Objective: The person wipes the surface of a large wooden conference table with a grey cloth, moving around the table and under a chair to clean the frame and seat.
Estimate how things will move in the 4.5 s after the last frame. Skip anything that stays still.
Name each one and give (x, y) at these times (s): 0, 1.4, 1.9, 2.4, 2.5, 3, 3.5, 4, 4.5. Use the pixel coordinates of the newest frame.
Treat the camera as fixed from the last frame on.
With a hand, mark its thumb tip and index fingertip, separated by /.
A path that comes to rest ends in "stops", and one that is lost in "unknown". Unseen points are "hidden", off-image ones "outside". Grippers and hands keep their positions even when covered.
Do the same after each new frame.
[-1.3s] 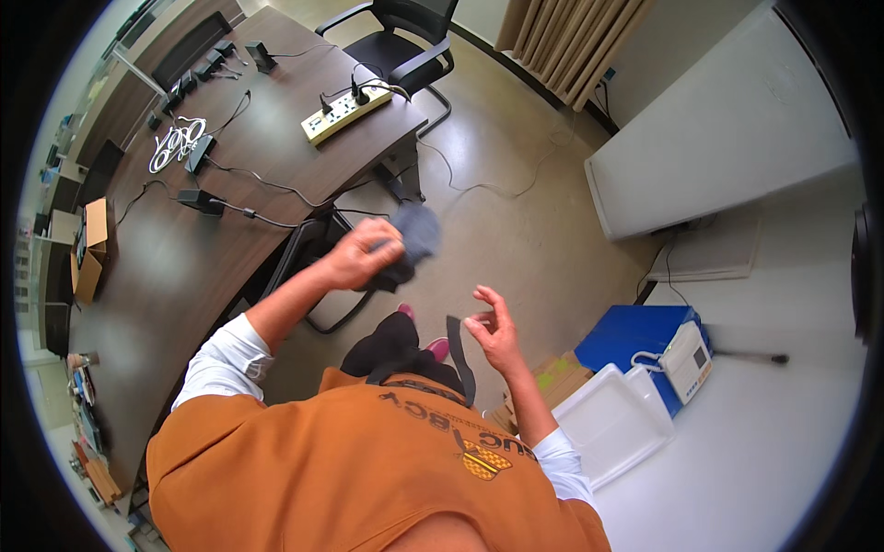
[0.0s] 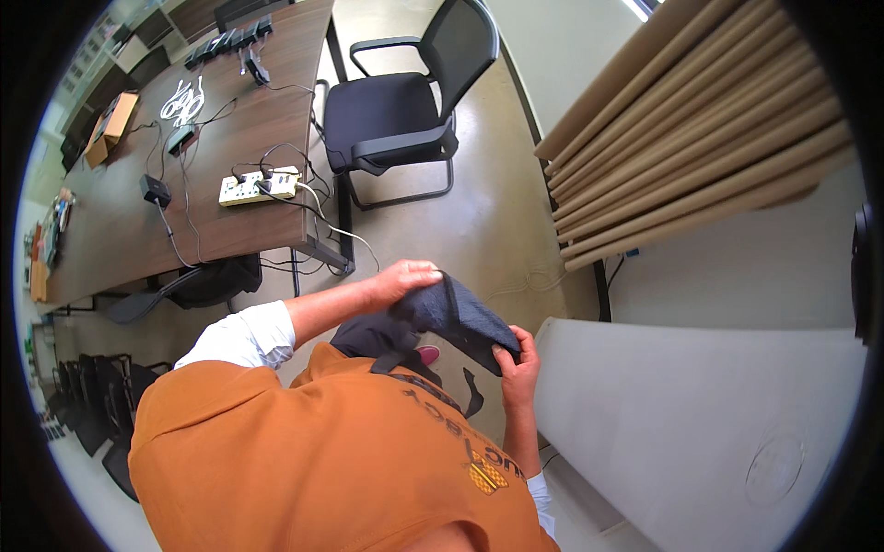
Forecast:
grey cloth: (456, 317) (275, 139) (227, 153) (239, 158) (258, 149) (283, 155) (287, 163) (260, 142) (292, 85)
black mesh-back chair: (407, 110) (415, 85) (407, 87) (412, 82) (423, 80) (449, 77) (509, 78) (471, 54) (471, 54)
left hand: (438, 280)/(445, 283) (253, 127)/(229, 147) (221, 139)/(203, 149) (233, 145)/(213, 163) (254, 136)/(232, 150) (280, 149)/(262, 145) (282, 154)/(263, 152) (238, 140)/(228, 135) (300, 77)/(285, 71)
right hand: (494, 347)/(505, 328) (479, 37)/(475, 22) (501, 41)/(499, 17) (498, 38)/(497, 17) (495, 36)/(501, 29) (511, 34)/(507, 37) (592, 55)/(592, 53) (554, 47)/(547, 26) (474, 50)/(465, 41)

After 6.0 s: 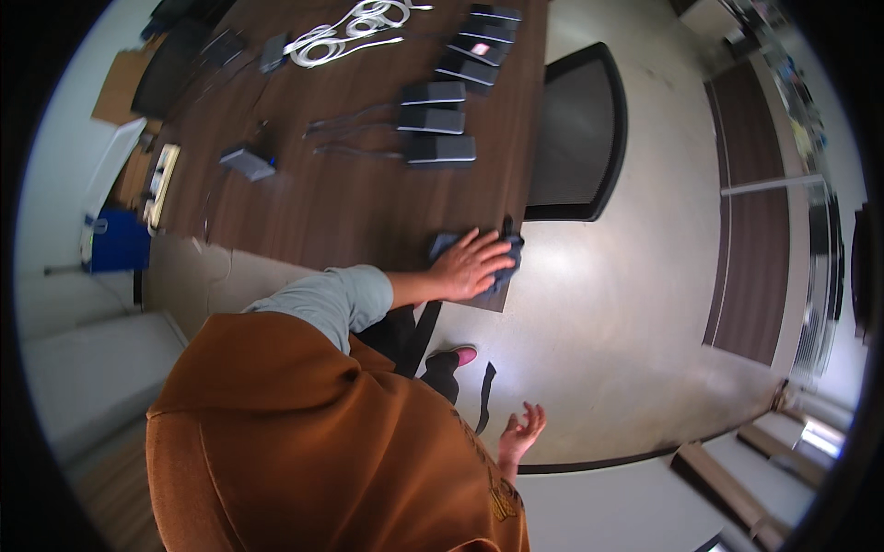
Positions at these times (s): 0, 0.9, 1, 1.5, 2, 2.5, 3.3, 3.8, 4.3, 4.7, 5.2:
grey cloth: (478, 259) (450, 263) (460, 253) (453, 240) (486, 207) (495, 147) (515, 82) (521, 41) (495, 10) outside outside
black mesh-back chair: (573, 135) (573, 135) (579, 134) (585, 124) (628, 180) (657, 216) (665, 231) (679, 184) (655, 95) hidden hidden
black mesh-back chair: hidden (517, 10) (517, 10) (517, 10) (517, 10) (517, 10) (517, 10) (517, 10) (517, 10) (567, 32) (573, 35)
left hand: (491, 278)/(510, 261) (472, 272)/(477, 244) (483, 267)/(487, 238) (474, 250)/(474, 218) (505, 204)/(493, 177) (518, 147)/(502, 120) (532, 87)/(526, 64) (534, 46)/(531, 26) (504, 2)/outside outside outside
right hand: (512, 418)/(524, 405) (626, 198)/(629, 192) (612, 160)/(616, 162) (614, 140)/(615, 133) (696, 200)/(695, 191) (735, 262)/(744, 253) (752, 292)/(760, 295) (731, 189)/(744, 174) (618, 4)/(618, 4) outside outside

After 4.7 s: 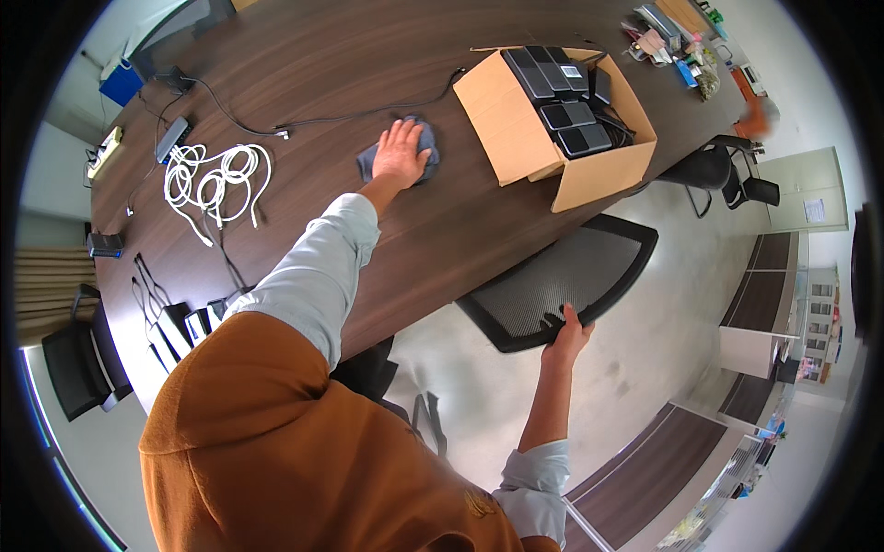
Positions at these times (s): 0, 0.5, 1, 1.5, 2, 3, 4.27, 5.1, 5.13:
grey cloth: (401, 153) (466, 221) (446, 218) (428, 222) (359, 248) (345, 242) (472, 237) (628, 170) (631, 168)
black mesh-back chair: (559, 283) (557, 294) (550, 298) (571, 375) (595, 369) stops
left hand: (426, 150)/(418, 123) (487, 239)/(498, 213) (468, 229)/(476, 202) (452, 227)/(450, 197) (377, 237)/(357, 210) (365, 238)/(343, 212) (485, 250)/(486, 216) (633, 172)/(629, 150) (634, 168)/(631, 146)
right hand: (569, 306)/(584, 302) (575, 309)/(583, 300) (614, 352)/(617, 342) (624, 457)/(630, 450) (616, 468)/(635, 463) (569, 315)/(572, 297) (633, 299)/(639, 287) (701, 181)/(716, 186) (702, 182)/(716, 187)

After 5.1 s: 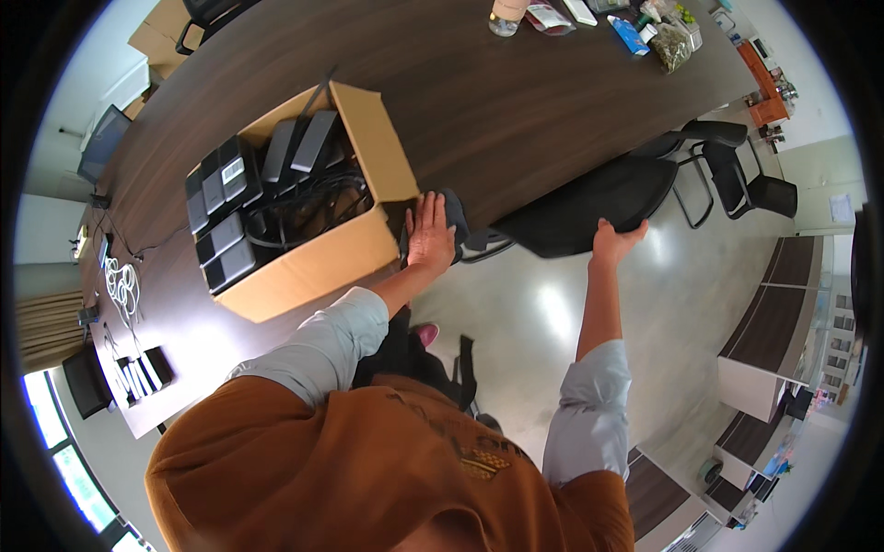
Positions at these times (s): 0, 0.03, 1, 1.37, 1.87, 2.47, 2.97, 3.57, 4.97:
grey cloth: (437, 228) (445, 221) (440, 117) (434, 122) (422, 120) (561, 88) (390, 60) (485, 196) (442, 14)
black mesh-back chair: (587, 207) (592, 209) (593, 245) (599, 306) (602, 385) (613, 318) stops
left hand: (451, 227)/(438, 195) (457, 218)/(444, 187) (459, 111)/(450, 89) (457, 114)/(444, 91) (449, 109)/(434, 89) (581, 102)/(581, 86) (412, 54)/(395, 42) (501, 189)/(481, 169) (470, 10)/outside
right hand: (605, 218)/(644, 221) (610, 218)/(646, 222) (665, 268)/(684, 254) (676, 376)/(696, 365) (664, 468)/(685, 462) (624, 263)/(630, 243) (628, 181)/(624, 168) (634, 147)/(627, 135) (574, 126)/(574, 110)

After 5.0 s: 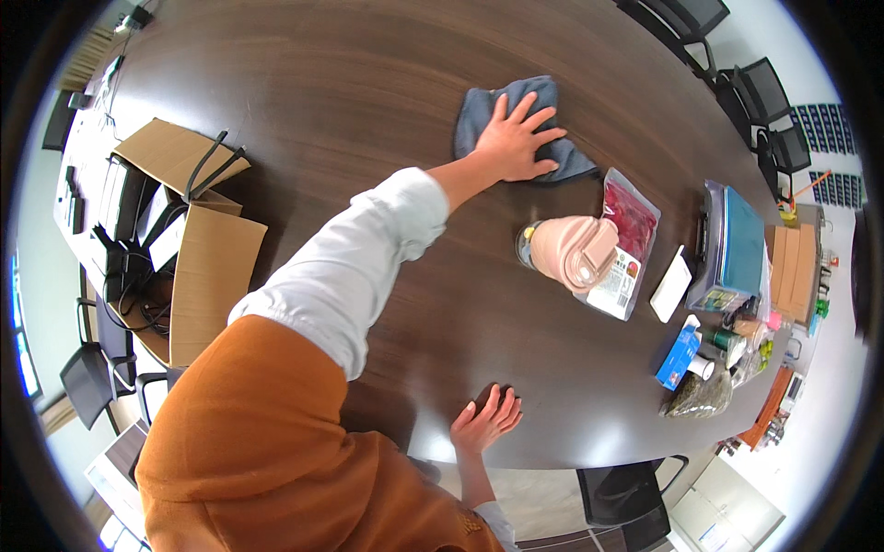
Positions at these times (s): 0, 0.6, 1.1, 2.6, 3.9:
grey cloth: (517, 132) (479, 331) (628, 341) (491, 428) (240, 346)
left hand: (553, 162)/(560, 126) (497, 367)/(517, 333) (628, 376)/(646, 353) (496, 455)/(514, 438) (251, 345)/(231, 321)
right hand: (473, 402)/(497, 387) (477, 417)/(497, 402) (513, 495)/(534, 490) (619, 495)/(631, 493) (626, 497)/(635, 504)

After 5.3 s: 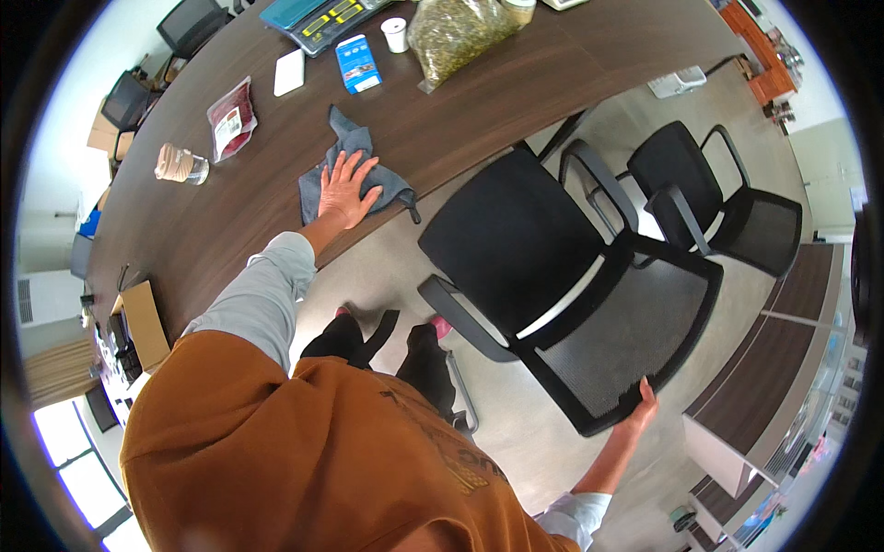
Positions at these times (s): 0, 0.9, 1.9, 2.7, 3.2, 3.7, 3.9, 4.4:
grey cloth: (351, 179) (516, 86) (449, 153) (345, 159) (324, 98) (367, 163) (433, 165) (551, 90)
black mesh-back chair: (569, 290) (600, 302) stops
left hand: (377, 188)/(374, 158) (548, 101)/(547, 78) (471, 187)/(485, 167) (368, 155)/(355, 132) (340, 94)/(334, 72) (392, 170)/(383, 145) (466, 183)/(465, 155) (579, 103)/(574, 78)
right hand: (643, 380)/(643, 375) (623, 411)/(644, 400) (626, 278)/(633, 266) (597, 205)/(595, 191) (575, 181)/(572, 167) (577, 177)/(573, 163) (575, 105)/(560, 107) unknown

